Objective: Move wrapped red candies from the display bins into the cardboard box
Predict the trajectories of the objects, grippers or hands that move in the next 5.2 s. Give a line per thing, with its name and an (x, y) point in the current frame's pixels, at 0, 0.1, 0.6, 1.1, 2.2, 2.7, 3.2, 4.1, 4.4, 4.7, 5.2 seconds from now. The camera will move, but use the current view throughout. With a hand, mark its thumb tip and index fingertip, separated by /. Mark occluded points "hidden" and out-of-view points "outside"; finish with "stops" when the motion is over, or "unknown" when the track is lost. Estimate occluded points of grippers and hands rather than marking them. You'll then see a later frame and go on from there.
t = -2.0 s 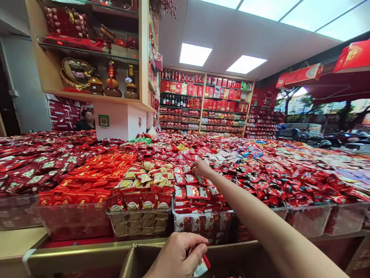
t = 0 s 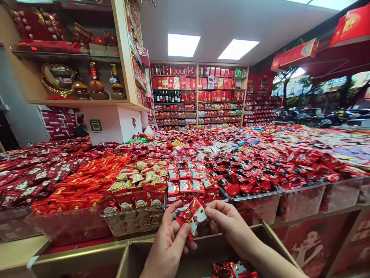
red and white wrapped candy: (193, 215) (191, 216) (193, 222) (196, 152) hidden hidden hidden hidden hidden hidden hidden
left hand: (188, 219)/(180, 202) (184, 217)/(178, 202) (175, 211)/(173, 199) (182, 216)/(179, 204) (181, 219)/(182, 208) (183, 221)/(182, 207) (177, 216)/(183, 212) (190, 221)/(196, 239) (191, 221)/(196, 219) (188, 217)/(189, 206) (187, 220)/(189, 208)
right hand: (204, 207)/(206, 215) (205, 215)/(202, 208) (208, 222)/(199, 217) (196, 156)/(199, 157) (187, 239)/(184, 244) unknown

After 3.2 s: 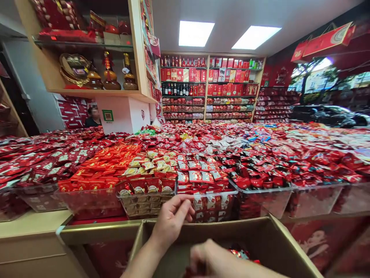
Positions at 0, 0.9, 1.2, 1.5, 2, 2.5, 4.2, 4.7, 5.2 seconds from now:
red and white wrapped candy: hidden (209, 219) (208, 217) (206, 216) (207, 213) (208, 207) (50, 222) (52, 220) (50, 222)
left hand: (189, 202)/(194, 198) (202, 207)/(207, 224) (203, 207)/(206, 206) (200, 203)/(199, 194) (199, 206)/(201, 196) (199, 210)/(202, 201) unknown
right hand: (191, 266)/(197, 262) (214, 207)/(216, 216) (214, 207)/(215, 216) (216, 237)/(206, 212) (219, 205)/(213, 198) (215, 213)/(215, 204) (202, 248)/(202, 251) (201, 244)/(201, 249) (204, 242)/(202, 250)

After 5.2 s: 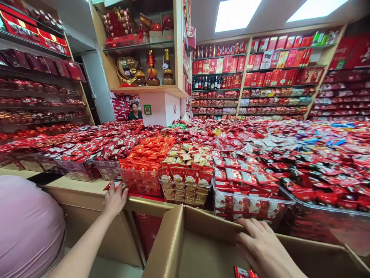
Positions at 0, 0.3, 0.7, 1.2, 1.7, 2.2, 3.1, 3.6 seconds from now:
red and white wrapped candy: hidden hidden hidden hidden hidden (263, 218) (260, 222) (240, 171)
left hand: (127, 190)/(123, 183) (130, 193)/(127, 185) (140, 193)/(140, 190) unknown
right hand: (243, 239)/(241, 246) (244, 242)/(240, 244) (227, 273)/(217, 269) unknown

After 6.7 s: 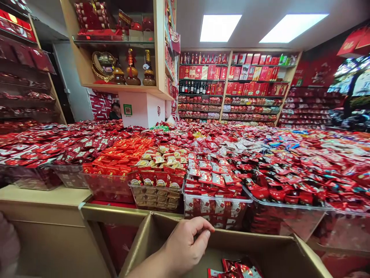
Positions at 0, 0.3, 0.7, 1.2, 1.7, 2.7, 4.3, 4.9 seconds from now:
red and white wrapped candy: hidden outside outside (218, 250) (214, 231) (225, 159) hidden hidden
left hand: (208, 233)/(213, 236) (206, 223)/(211, 223) (209, 225)/(213, 222) (219, 263)/(215, 220) (216, 235)/(205, 203) (204, 216)/(206, 212) (207, 226)/(211, 225) (205, 216)/(204, 226)

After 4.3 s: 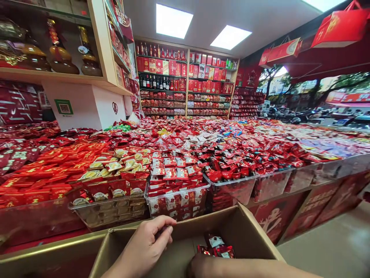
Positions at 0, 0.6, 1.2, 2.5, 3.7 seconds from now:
red and white wrapped candy: hidden (168, 238) (169, 229) (158, 142) hidden
left hand: (174, 228)/(179, 225) (169, 219)/(170, 229) (158, 210)/(160, 198) (157, 210)/(157, 199) (158, 213)/(160, 197)
right hand: outside (173, 235)/(177, 231) (180, 221)/(184, 229) (161, 146)/(162, 146) (163, 155)/(165, 153)

